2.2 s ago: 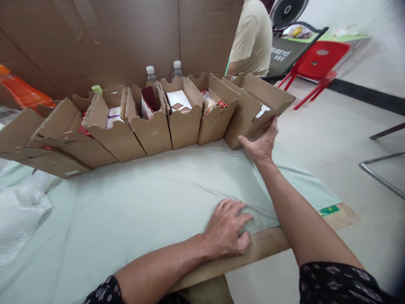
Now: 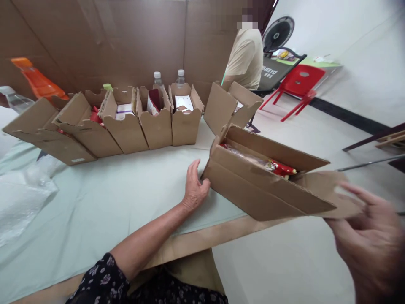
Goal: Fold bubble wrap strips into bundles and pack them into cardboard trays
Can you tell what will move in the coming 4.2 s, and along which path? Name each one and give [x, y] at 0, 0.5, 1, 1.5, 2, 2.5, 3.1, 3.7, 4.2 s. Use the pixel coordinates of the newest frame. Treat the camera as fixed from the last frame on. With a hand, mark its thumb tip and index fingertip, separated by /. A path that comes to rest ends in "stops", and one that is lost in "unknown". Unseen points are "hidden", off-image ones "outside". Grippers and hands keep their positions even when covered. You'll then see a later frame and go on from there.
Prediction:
cardboard tray with red snack packet: [266, 176] [233, 159] [164, 137] stops
bubble wrap strip: [25, 193] [25, 193] [25, 193] [25, 193] [25, 193] [3, 204] [120, 190] [157, 191] [169, 181]
left hand: [205, 181]/[201, 160] [190, 185]/[189, 166] [148, 172]/[136, 156] [147, 172]/[135, 159] [69, 208]/[62, 199] [50, 209]/[24, 202] [98, 199]/[101, 186] [151, 194]/[153, 184] [153, 205]/[151, 184]
right hand: [309, 207]/[333, 185] [242, 185]/[249, 176] [181, 157]/[187, 151] [191, 162]/[191, 158] [191, 159]/[191, 156] [190, 158]/[191, 156] [182, 180]/[181, 174] [165, 195]/[163, 181] [177, 176]/[176, 178]

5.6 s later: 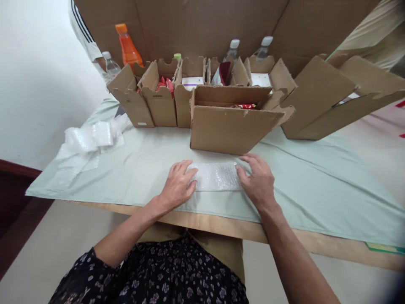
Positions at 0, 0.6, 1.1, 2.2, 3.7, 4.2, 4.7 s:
bubble wrap strip: [216, 177] [210, 175] [209, 175] [210, 175] [207, 195] [203, 198] [203, 176]
left hand: [192, 181]/[198, 172] [190, 181]/[191, 168] [185, 177]/[189, 166] [193, 176]/[200, 163] [193, 217]/[193, 206] [171, 175]/[171, 179] [177, 164]/[179, 155]
right hand: [234, 166]/[233, 159] [231, 170]/[230, 163] [230, 171]/[228, 165] [220, 169]/[220, 172] [237, 188]/[237, 190] [234, 178]/[229, 176] [227, 168]/[224, 157]

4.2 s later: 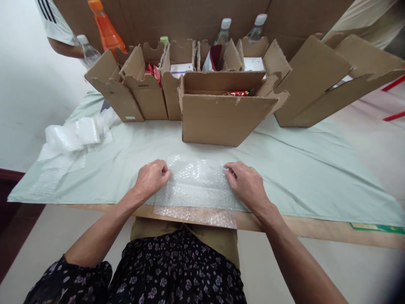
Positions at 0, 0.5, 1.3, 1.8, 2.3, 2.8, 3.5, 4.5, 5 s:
bubble wrap strip: [197, 191] [197, 168] [196, 173] [194, 174] [195, 177] [199, 188] [195, 188] [191, 179] [189, 178]
left hand: [164, 169]/[164, 173] [169, 157]/[171, 148] [182, 180]/[184, 162] [169, 186]/[174, 171] [180, 204]/[185, 179] [167, 181]/[168, 183] [163, 179]/[162, 180] [187, 220]/[191, 189] [180, 191]/[183, 176]
right hand: [228, 168]/[223, 166] [221, 158]/[218, 147] [213, 177]/[218, 161] [240, 187]/[240, 175] [228, 192]/[220, 192] [234, 186]/[231, 189] [225, 186]/[227, 187] [209, 206]/[200, 197] [203, 206]/[200, 190]

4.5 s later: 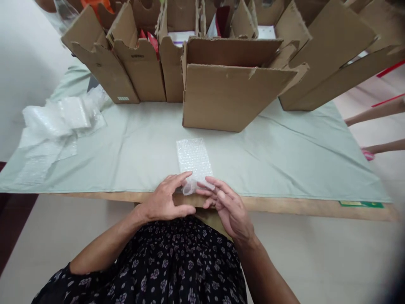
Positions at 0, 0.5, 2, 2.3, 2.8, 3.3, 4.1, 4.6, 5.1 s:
bubble wrap strip: [194, 165] [192, 163] [196, 169] [196, 167] [192, 177] [204, 188] [228, 175] [240, 136] [252, 97]
left hand: [191, 205]/[194, 175] [182, 177]/[185, 162] [183, 177]/[187, 171] [184, 171]/[187, 164] [190, 183]/[190, 172] [205, 194]/[205, 184] [205, 81]/[219, 50] [198, 109]/[209, 104] [197, 107]/[208, 102]
right hand: [214, 191]/[203, 182] [207, 191]/[205, 175] [205, 180]/[204, 174] [199, 185]/[197, 178] [201, 183]/[197, 179] [207, 186]/[208, 179] [243, 171]/[240, 173] unknown

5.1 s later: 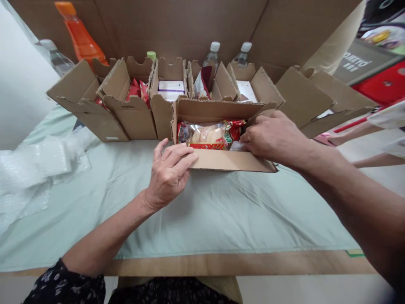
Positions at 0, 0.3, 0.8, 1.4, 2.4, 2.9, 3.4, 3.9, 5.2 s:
cardboard tray with red snack packet: [218, 138] [220, 137] [217, 137] [180, 175] [324, 211] [349, 187] [325, 152] [307, 133] [286, 114]
cardboard tray with white and brown box: [252, 88] [252, 88] [252, 88] [252, 88] [252, 88] [252, 88] [252, 88] [252, 88] [251, 109]
bubble wrap strip: [239, 147] [237, 149] [234, 159] [228, 180] hidden hidden hidden hidden hidden
left hand: [188, 161]/[198, 157] [187, 166]/[202, 154] [188, 156]/[178, 132] [147, 208]/[136, 184] [242, 190]/[249, 169] [235, 189]/[232, 165] [234, 189]/[237, 172] [232, 189]/[240, 184] [228, 179]/[232, 171]
right hand: [230, 127]/[252, 139] [229, 144]/[246, 147] [246, 163]/[247, 147] [229, 208]/[226, 197] [324, 259]/[324, 226] [329, 228]/[387, 217] [303, 182]/[359, 172] [283, 166]/[329, 151] [249, 120]/[249, 118]

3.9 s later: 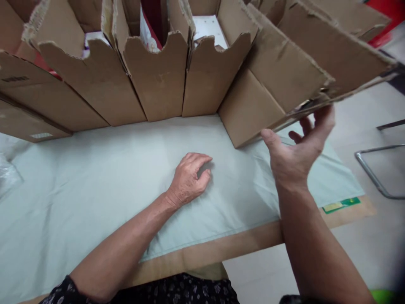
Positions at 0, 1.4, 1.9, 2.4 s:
cardboard tray with red snack packet: [291, 76] [255, 33] stops
cardboard tray with white and brown box: [214, 55] [216, 55] [202, 91] [185, 132]
left hand: [206, 171]/[214, 163] [199, 160]/[202, 149] [190, 155]/[178, 126] [122, 171]/[124, 152]
right hand: [262, 132]/[318, 101] [214, 73]/[215, 71] unknown

